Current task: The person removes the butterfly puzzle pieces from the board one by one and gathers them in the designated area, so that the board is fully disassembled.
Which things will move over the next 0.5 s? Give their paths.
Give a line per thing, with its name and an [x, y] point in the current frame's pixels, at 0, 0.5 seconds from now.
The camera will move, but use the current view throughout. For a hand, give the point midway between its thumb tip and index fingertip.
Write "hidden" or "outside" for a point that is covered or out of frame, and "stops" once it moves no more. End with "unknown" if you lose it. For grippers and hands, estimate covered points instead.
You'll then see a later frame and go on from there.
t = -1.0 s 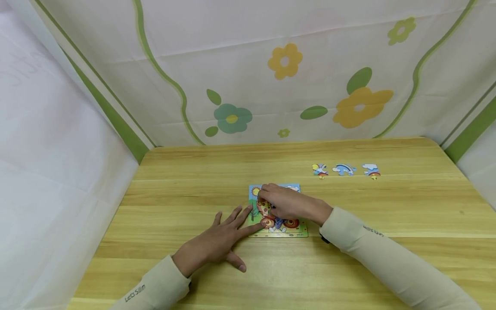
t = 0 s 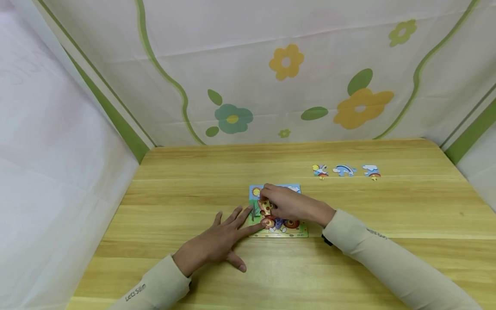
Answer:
puzzle piece with tree and yellow spotted wing: [263, 208] [282, 203]
right hand: [266, 209] [284, 203]

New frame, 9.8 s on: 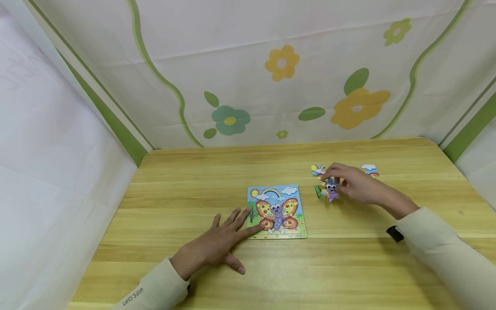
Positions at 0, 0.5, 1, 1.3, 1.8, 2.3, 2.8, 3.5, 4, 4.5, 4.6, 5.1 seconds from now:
puzzle piece with purple butterfly face: [331, 189] [348, 190] stops
right hand: [333, 184] [349, 185] [351, 187] [352, 187] [352, 187] [345, 183] [310, 195] [289, 214] stops

